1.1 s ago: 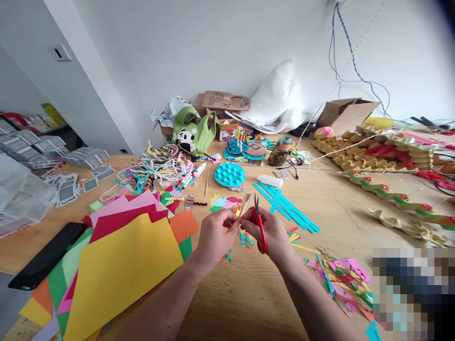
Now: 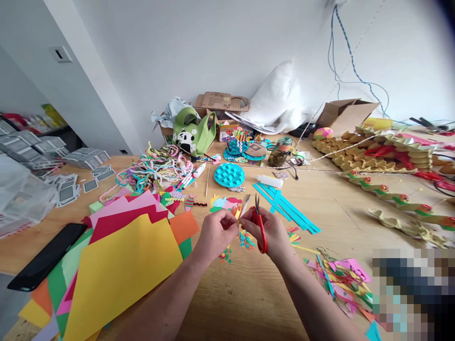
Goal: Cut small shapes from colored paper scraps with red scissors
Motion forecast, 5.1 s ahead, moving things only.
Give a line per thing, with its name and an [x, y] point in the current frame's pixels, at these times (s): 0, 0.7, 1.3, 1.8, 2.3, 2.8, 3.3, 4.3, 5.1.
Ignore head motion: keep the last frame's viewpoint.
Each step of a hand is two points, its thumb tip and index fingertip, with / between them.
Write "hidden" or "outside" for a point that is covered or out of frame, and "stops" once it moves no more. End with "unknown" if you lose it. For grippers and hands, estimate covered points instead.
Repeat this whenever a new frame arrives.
red-handled scissors: [259, 224] [259, 225] [258, 226] [243, 237] stops
left hand: [238, 225]/[237, 226] [240, 224]/[237, 224] [235, 217]/[233, 220] [229, 209]/[228, 213] [231, 210]/[229, 218] [230, 211]/[229, 219] [230, 211]/[230, 219] [231, 213]/[230, 216] [230, 212]/[229, 214]
right hand: [239, 221]/[244, 221] [240, 225]/[245, 223] [239, 219]/[240, 224] [225, 228]/[230, 240] [222, 229]/[230, 241] [222, 229]/[230, 241] [222, 229]/[231, 241] [223, 230]/[233, 243] [223, 231]/[234, 244]

